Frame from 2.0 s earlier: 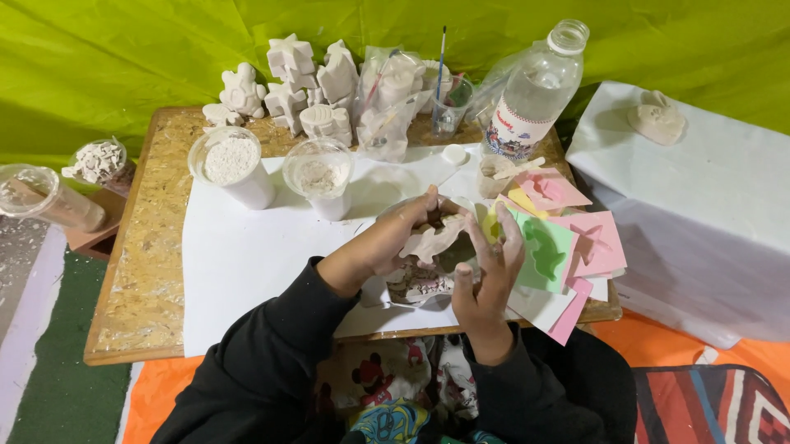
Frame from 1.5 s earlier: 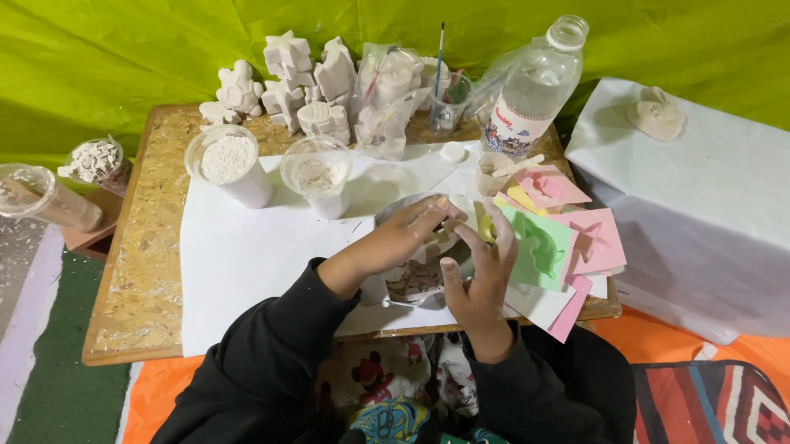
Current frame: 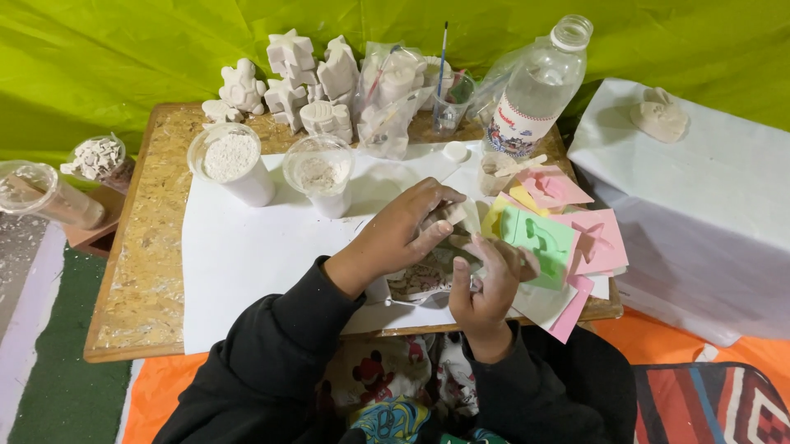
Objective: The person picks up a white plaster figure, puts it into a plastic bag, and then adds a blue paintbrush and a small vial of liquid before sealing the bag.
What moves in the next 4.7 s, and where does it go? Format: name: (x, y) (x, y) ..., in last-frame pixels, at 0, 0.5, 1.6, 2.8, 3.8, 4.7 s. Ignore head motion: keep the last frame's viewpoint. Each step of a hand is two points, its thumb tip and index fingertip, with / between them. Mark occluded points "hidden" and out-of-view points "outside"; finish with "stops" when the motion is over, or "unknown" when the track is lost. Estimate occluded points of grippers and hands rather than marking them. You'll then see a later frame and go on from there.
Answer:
white plaster dolphin figure: (459, 216) (459, 217) (445, 209) (455, 218) (443, 213) (445, 219)
left hand: (451, 221)/(464, 197) (449, 221)/(465, 198) (424, 214)/(457, 182) (434, 254)/(464, 194) (408, 205)/(458, 187) (406, 193)/(451, 198)
right hand: (456, 258)/(477, 231) (442, 252)/(463, 219) (462, 246)/(433, 239) (428, 258)/(432, 227) (440, 255)/(450, 234) (412, 266)/(421, 228)

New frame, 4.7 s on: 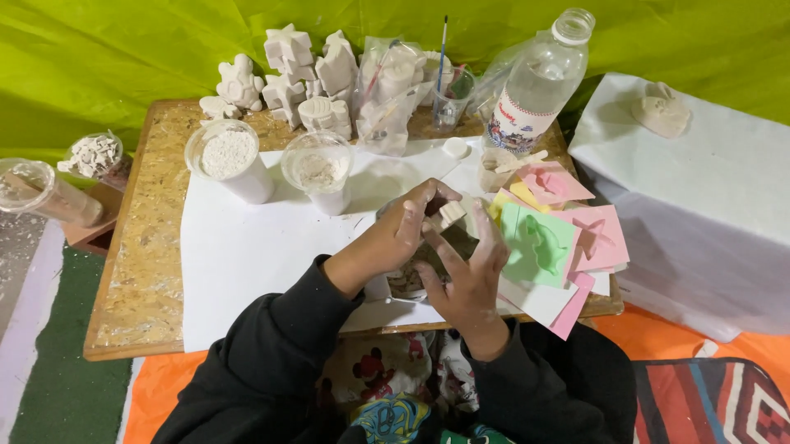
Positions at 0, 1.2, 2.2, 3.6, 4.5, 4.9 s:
white plaster dolphin figure: (447, 216) (433, 236) (446, 210) (452, 223) (435, 217) (458, 238)
left hand: (407, 190)/(454, 194) (403, 164)/(466, 209) (422, 191)/(457, 191) (425, 276)/(470, 202) (371, 211)/(457, 190) (425, 312)/(477, 223)
right hand: (413, 263)/(422, 225) (426, 258)/(451, 211) (420, 262)/(435, 220) (424, 257)/(429, 234) (425, 264)/(443, 231) (427, 280)/(431, 243)

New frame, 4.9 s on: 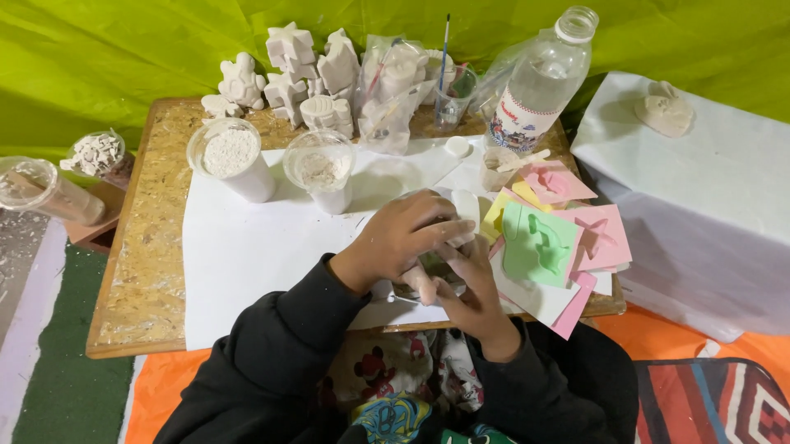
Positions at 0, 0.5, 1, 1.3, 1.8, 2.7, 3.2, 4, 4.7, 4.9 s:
white plaster dolphin figure: (457, 237) (420, 215) (441, 223) (435, 211) (441, 211) (428, 216) (427, 225) (429, 206) (421, 216) (423, 218)
left hand: (424, 311)/(476, 222) (337, 206)/(438, 182) (387, 269)/(455, 197) (369, 232)/(453, 177) (387, 241)/(457, 186) (377, 158)/(454, 180) (391, 155)/(462, 193) (377, 173)/(437, 168) (392, 168)/(452, 184) (396, 166)/(460, 189)
right hand: (426, 279)/(430, 242) (424, 296)/(450, 275) (415, 304)/(444, 256) (407, 292)/(437, 252) (414, 279)/(438, 247) (403, 287)/(413, 234) (435, 254)/(452, 212) (440, 270)/(433, 222) (399, 285)/(399, 237) (397, 285)/(398, 242)

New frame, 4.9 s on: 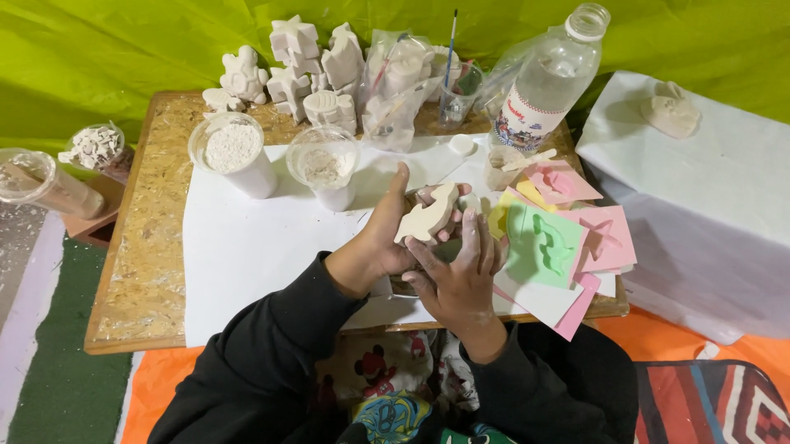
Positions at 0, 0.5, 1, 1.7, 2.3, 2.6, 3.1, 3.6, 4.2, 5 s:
white plaster dolphin figure: (427, 216) (428, 218) (432, 218) (440, 200) (446, 211) (468, 229) (474, 221) (485, 220) (455, 178) (495, 232)
left hand: (400, 163)/(465, 187) (402, 165)/(467, 191) (428, 168)/(455, 179) (460, 209)/(457, 178) (440, 181)/(454, 178) (458, 199)/(461, 201) (457, 234)/(464, 207) (468, 241)/(481, 185) (450, 199)/(439, 162) (471, 243)/(490, 216)
right hand: (401, 282)/(403, 240) (416, 276)/(419, 236) (466, 254)/(468, 252) (451, 253)/(455, 249) (421, 251)/(457, 220) (470, 249)/(493, 231) (503, 228)/(509, 216) (517, 232)/(518, 220) (523, 247)/(533, 210) (508, 243)/(522, 216)

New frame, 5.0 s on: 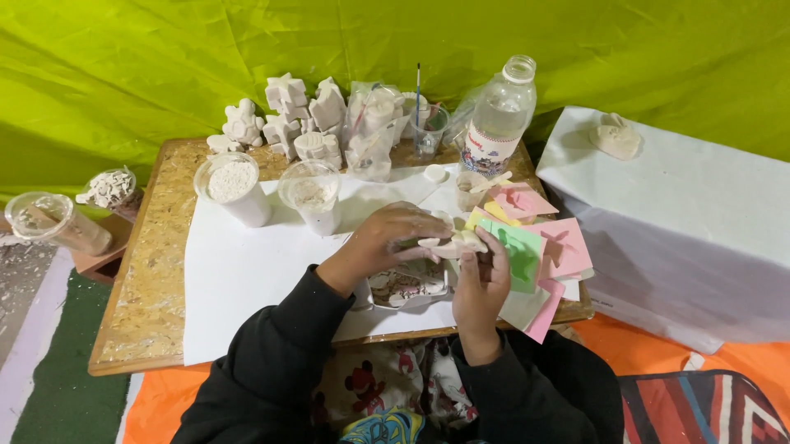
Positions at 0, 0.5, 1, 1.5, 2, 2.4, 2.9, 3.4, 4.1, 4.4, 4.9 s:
white plaster dolphin figure: (454, 245) (475, 241) (473, 247) (471, 251) (464, 256) (461, 258) (517, 270) (473, 263) (450, 264) (466, 251) (489, 42)
clear plastic bag: hidden hidden (417, 188) (416, 162) (411, 222) (405, 237) (460, 246) (454, 242) (416, 253) (412, 253) (399, 242)
left hand: (433, 255)/(445, 230) (395, 185)/(400, 201) (401, 192)/(392, 198) (404, 192)/(412, 175) (397, 194)/(401, 182) (400, 211)/(403, 213) (416, 255)/(409, 261) (421, 262)/(410, 276) (408, 215)/(411, 212) (397, 200)/(389, 185) (386, 192)/(388, 185)
right hand: (468, 256)/(481, 233) (490, 252)/(509, 233) (487, 256)/(507, 238) (485, 263)/(509, 246) (482, 272)/(508, 253) (478, 271)/(497, 248) (536, 271)/(534, 220) (502, 270)/(511, 229) (469, 266)/(483, 233) (483, 265)/(505, 236) (514, 59)/outside

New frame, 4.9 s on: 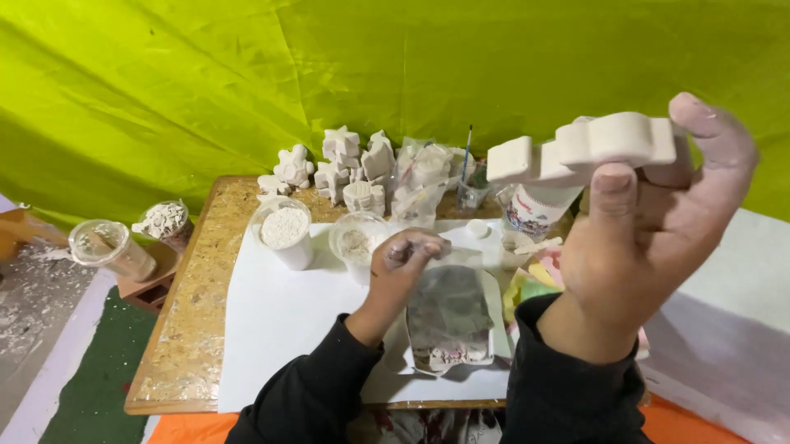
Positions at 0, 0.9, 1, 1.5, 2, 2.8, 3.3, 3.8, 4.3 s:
white plaster dolphin figure: (583, 150) (561, 124) (561, 131) (521, 167) (511, 171) (490, 196) (472, 220) (461, 208) (466, 216)
clear plastic bag: (447, 302) (449, 249) (447, 235) (447, 232) (451, 226) (448, 241) (451, 255) (447, 247) (452, 246)
left hand: (436, 250)/(439, 244) (466, 198)/(460, 186) (463, 188)/(453, 179) (464, 203)/(460, 194) (459, 211)/(458, 196) (469, 195)/(456, 197) (468, 199)/(462, 196) (449, 163)/(453, 169) (452, 168)/(451, 168)
right hand: (609, 170)/(691, 113) (582, 129)/(611, 93) (581, 136)/(612, 100) (536, 177)/(557, 133) (518, 178)/(533, 137) (498, 203)/(508, 164) (484, 228)/(490, 195) (479, 219)/(472, 180) (485, 211)/(483, 184)

